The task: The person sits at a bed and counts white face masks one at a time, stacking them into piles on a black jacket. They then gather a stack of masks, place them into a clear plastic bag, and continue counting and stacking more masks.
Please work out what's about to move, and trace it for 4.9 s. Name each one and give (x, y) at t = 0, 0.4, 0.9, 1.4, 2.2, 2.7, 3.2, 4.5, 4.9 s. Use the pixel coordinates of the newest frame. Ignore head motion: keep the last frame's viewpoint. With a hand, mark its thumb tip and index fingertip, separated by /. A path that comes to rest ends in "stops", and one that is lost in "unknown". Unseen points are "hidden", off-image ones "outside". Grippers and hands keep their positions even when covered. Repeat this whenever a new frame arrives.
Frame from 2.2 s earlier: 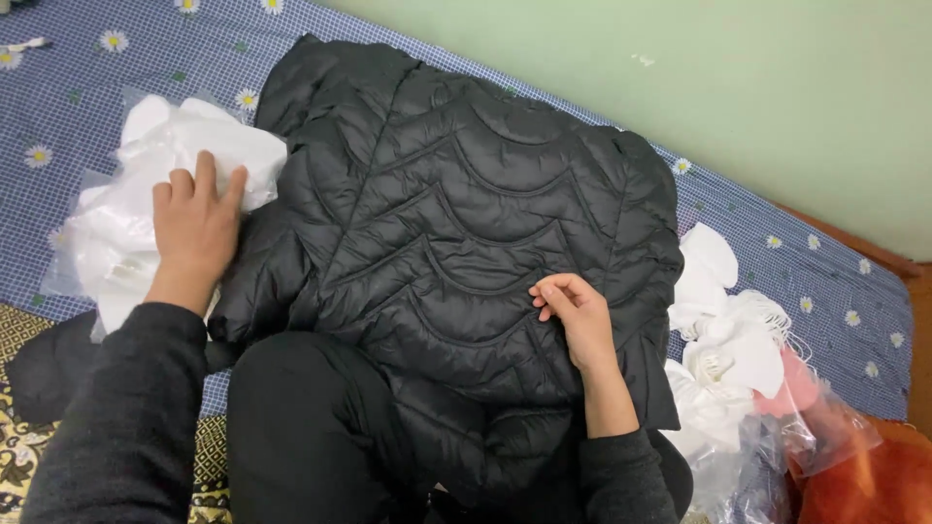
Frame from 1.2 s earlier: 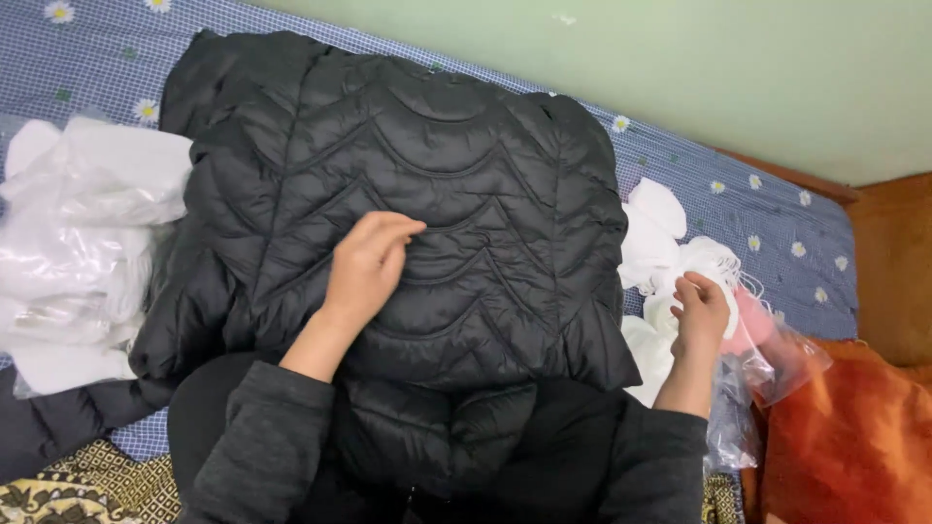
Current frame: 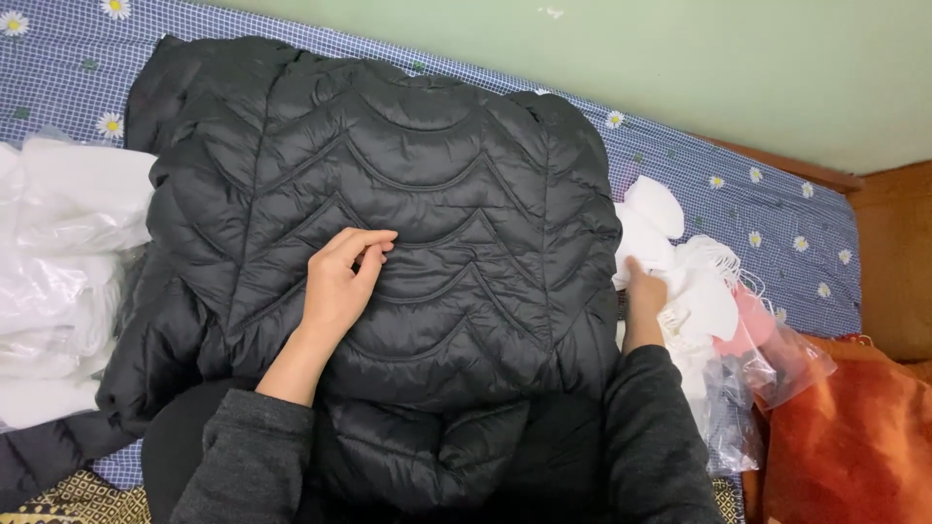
stack of white face masks: (645, 236) (645, 228) (649, 226) (719, 223) (563, 220) stops
left hand: (375, 245)/(395, 236) (376, 244)/(397, 233) (383, 244)/(400, 235) (387, 246)/(402, 234) (389, 250)/(401, 234) (389, 249)/(401, 233) (389, 249)/(400, 232) (393, 252)/(405, 235) (397, 253)/(408, 237)
right hand: (623, 255)/(652, 281) (626, 240)/(667, 213) (621, 251)/(651, 230) (721, 237)/(759, 233) (606, 228)/(653, 201) unknown

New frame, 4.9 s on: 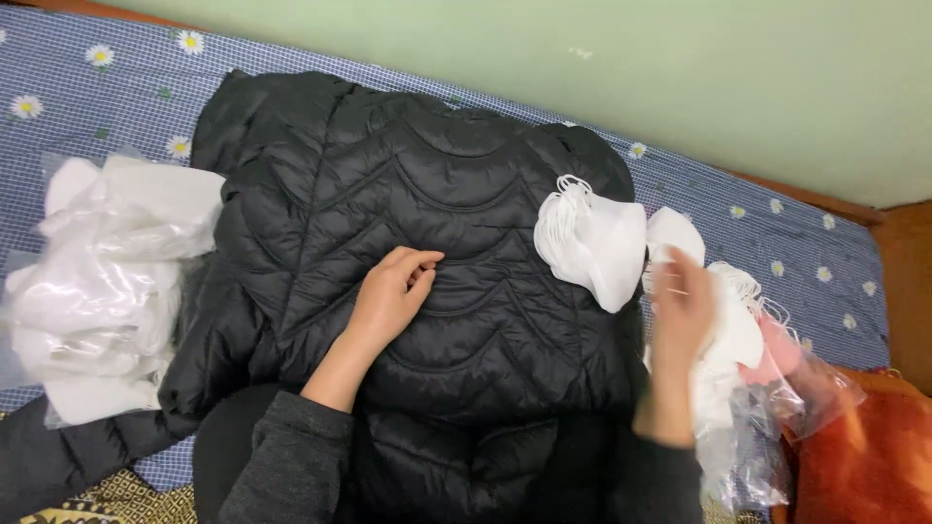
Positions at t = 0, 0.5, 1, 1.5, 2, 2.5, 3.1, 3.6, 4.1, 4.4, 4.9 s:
white face mask: hidden (608, 248) (611, 240) (468, 273) (459, 271) stops
left hand: (429, 273)/(439, 257) (427, 275)/(436, 259) (427, 274)/(438, 259) (440, 272)/(417, 213) (391, 247)/(392, 230) (380, 251)/(384, 235) (386, 256)/(383, 234) (391, 254)/(391, 227) stops
right hand: (658, 265)/(671, 249) (601, 265)/(651, 247) (633, 254)/(637, 260) (509, 296)/(507, 270) (495, 297)/(495, 266) (482, 300)/(484, 267) (591, 281)/(605, 253) (606, 281)/(648, 267) (605, 281)/(640, 267) stops

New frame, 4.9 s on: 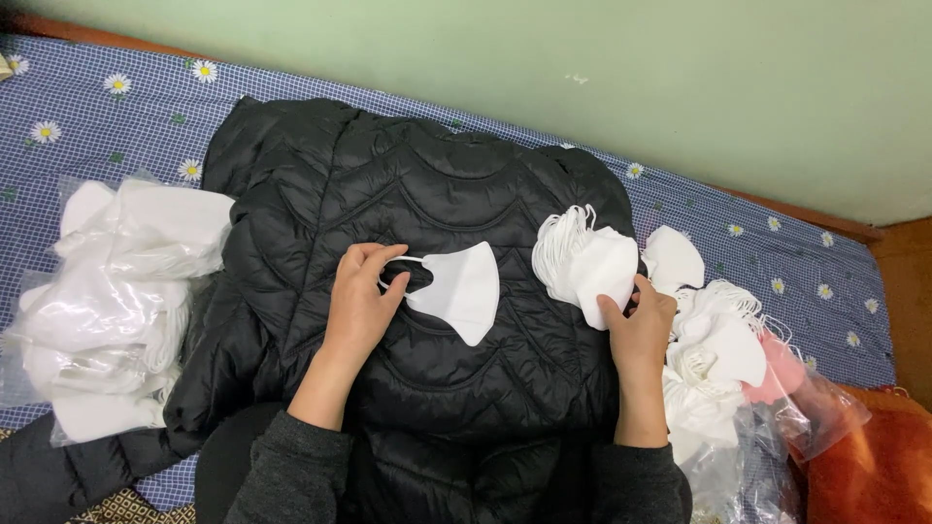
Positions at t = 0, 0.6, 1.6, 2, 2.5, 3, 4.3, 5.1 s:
white face mask: hidden hidden (604, 271) (634, 268) (513, 345) (489, 303) (460, 292) (459, 295)
left hand: (402, 275)/(402, 248) (404, 276)/(404, 249) (405, 279)/(407, 250) (404, 277)/(405, 248) (427, 304)/(424, 239) (419, 283)/(414, 255) (387, 262)/(398, 244) (417, 280)/(419, 259)
right hand: (601, 300)/(640, 283) (604, 301)/(640, 282) (610, 302)/(655, 269) (636, 300)/(657, 269) (556, 365)/(548, 343) (526, 323)/(527, 295) (490, 303)/(494, 275) (475, 319)/(513, 271)

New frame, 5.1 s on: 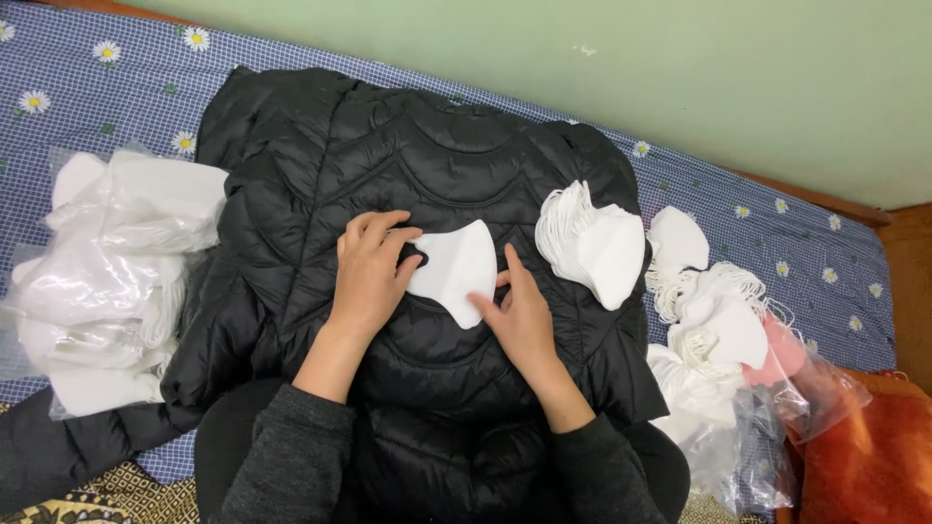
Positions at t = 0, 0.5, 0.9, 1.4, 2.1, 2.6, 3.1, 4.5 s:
white face mask: hidden hidden hidden hidden hidden hidden (607, 249) (504, 286)
left hand: (415, 256)/(417, 235) (412, 253)/(414, 234) (412, 255)/(424, 237) (398, 253)/(417, 226) (397, 251)/(414, 226) (402, 252)/(416, 226) (405, 252)/(417, 228) (437, 283)/(442, 249)
right hand: (473, 297)/(513, 249) (459, 320)/(502, 258) (462, 327)/(503, 273) (603, 278)/(648, 264) (597, 278)/(651, 261) (594, 278)/(652, 258) (596, 277)/(655, 255) (547, 302)/(545, 290)

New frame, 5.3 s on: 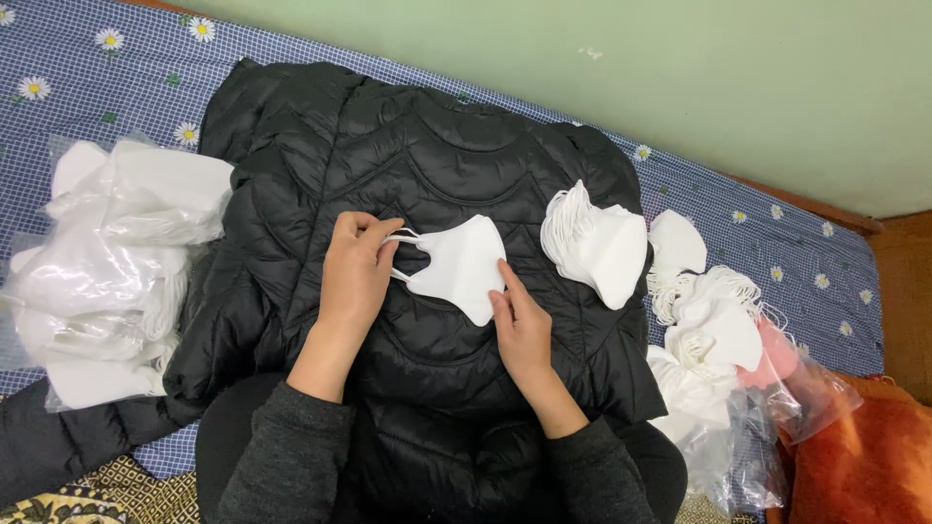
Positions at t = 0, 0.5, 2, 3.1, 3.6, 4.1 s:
white face mask: hidden hidden (606, 252) (613, 252) (611, 276) (479, 275)
left hand: (392, 242)/(397, 225) (388, 243)/(396, 232) (408, 247)/(402, 217) (414, 254)/(410, 224) (452, 273)/(439, 223) (417, 251)/(415, 224)
right hand: (498, 296)/(505, 265) (490, 292)/(500, 261) (594, 279)/(643, 264) (612, 275)/(654, 253) (639, 304)/(652, 292) (518, 300)/(528, 267)

